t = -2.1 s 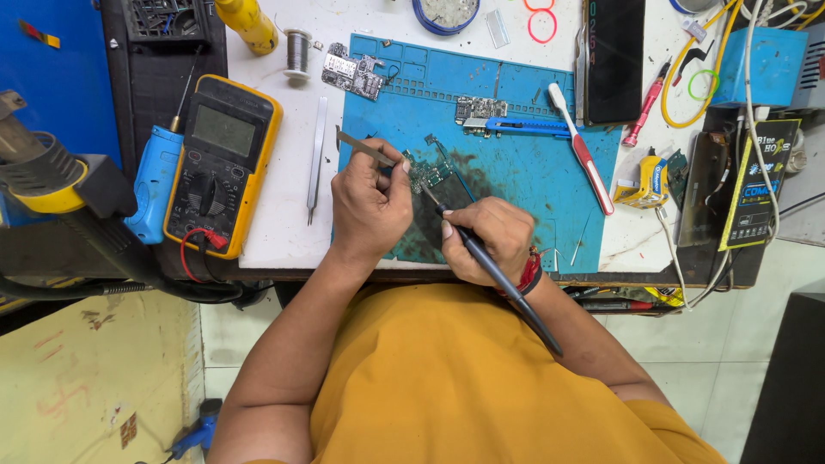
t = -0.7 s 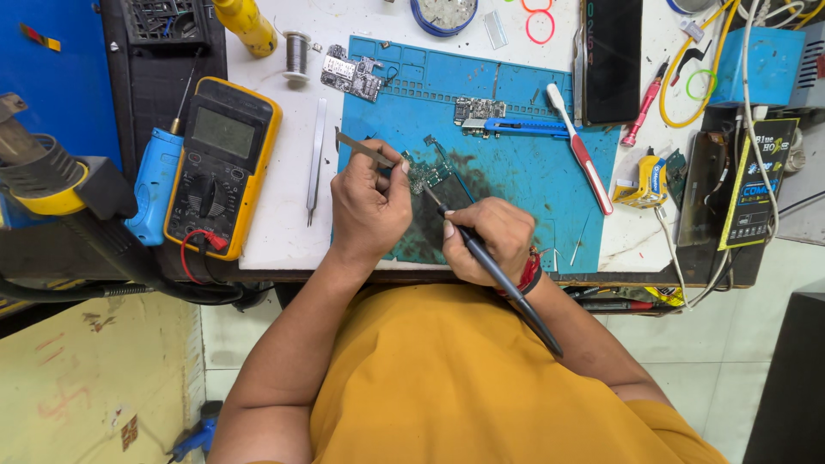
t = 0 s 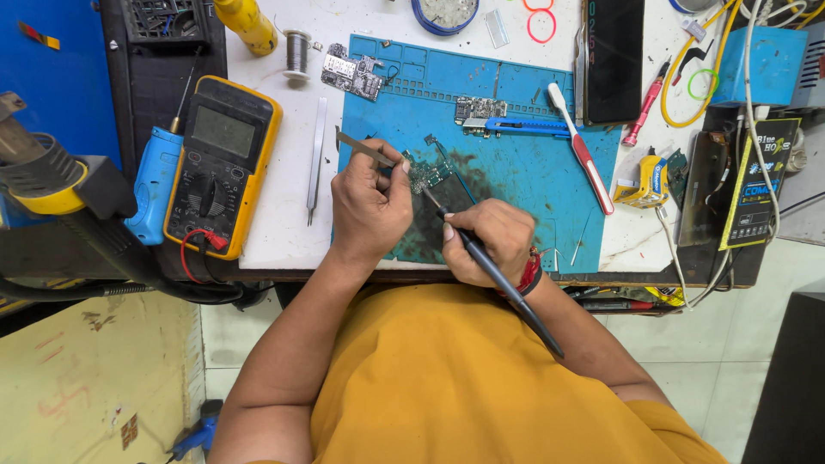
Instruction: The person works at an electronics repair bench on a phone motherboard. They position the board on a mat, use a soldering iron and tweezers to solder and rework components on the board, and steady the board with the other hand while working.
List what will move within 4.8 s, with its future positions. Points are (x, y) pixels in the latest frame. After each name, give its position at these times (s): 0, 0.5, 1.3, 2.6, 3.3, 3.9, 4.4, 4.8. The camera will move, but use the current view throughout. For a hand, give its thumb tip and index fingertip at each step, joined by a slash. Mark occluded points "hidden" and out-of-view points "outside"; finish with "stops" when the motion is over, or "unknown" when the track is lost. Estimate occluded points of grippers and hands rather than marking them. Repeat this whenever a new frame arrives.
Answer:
black soldering iron: (474, 247) (474, 247) (475, 247) (474, 247) (508, 220) (483, 241) stops
right hand: (452, 224)/(454, 218) (452, 224)/(455, 219) (453, 223)/(455, 218) (450, 223)/(452, 217) (472, 203)/(485, 189) (447, 213)/(458, 211) stops

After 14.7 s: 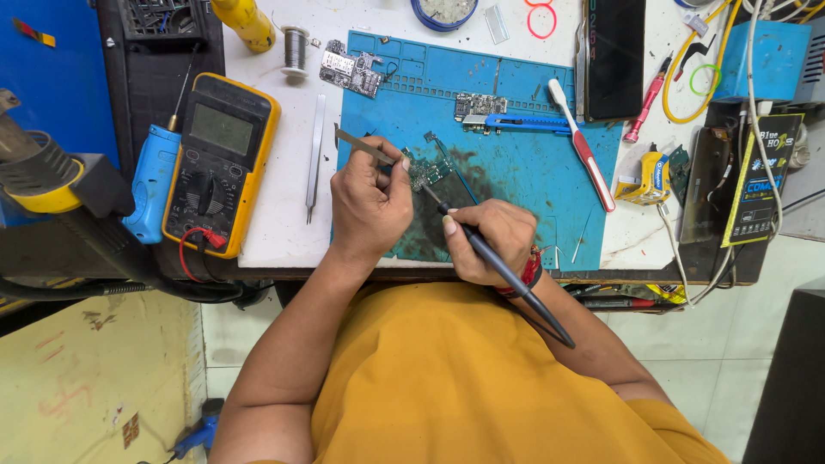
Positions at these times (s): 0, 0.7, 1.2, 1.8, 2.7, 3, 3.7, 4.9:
black soldering iron: (480, 244) (478, 244) (479, 243) (481, 242) (447, 192) (476, 197) (490, 240) (482, 241)
green phone motherboard: (432, 166) (432, 166) (432, 166) (432, 166) (413, 158) stops
silver shielded circuit board: (481, 110) (481, 110) (481, 110) (481, 110) (480, 89) stops
right hand: (451, 215)/(460, 216) (449, 215)/(456, 216) (449, 216)/(456, 216) (450, 213)/(458, 211) (440, 180)/(423, 146) (443, 177)/(452, 141) (464, 215)/(470, 215) (454, 213)/(461, 210)

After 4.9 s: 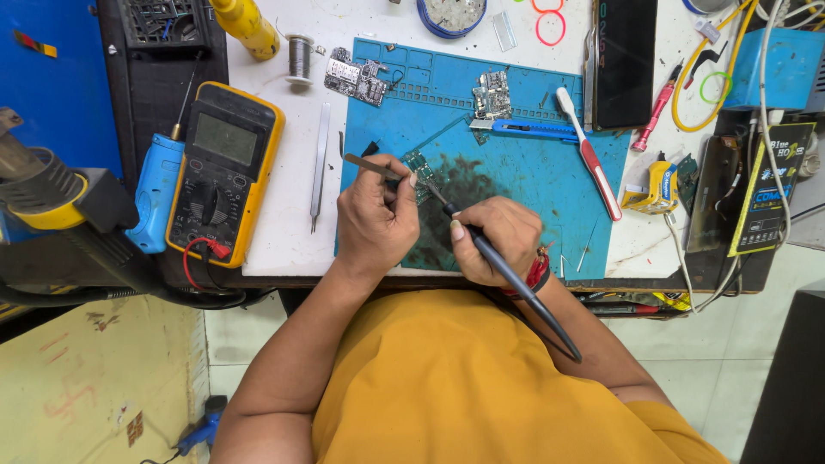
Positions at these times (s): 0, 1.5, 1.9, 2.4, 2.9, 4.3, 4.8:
black soldering iron: (486, 247) (488, 246) (487, 246) (487, 246) (488, 246) (450, 188) (436, 181)
right hand: (458, 219)/(465, 217) (460, 219)/(466, 215) (460, 217)/(465, 216) (458, 219)/(465, 216) (461, 219)/(466, 218) (451, 208)/(435, 162) (433, 204)/(420, 153)

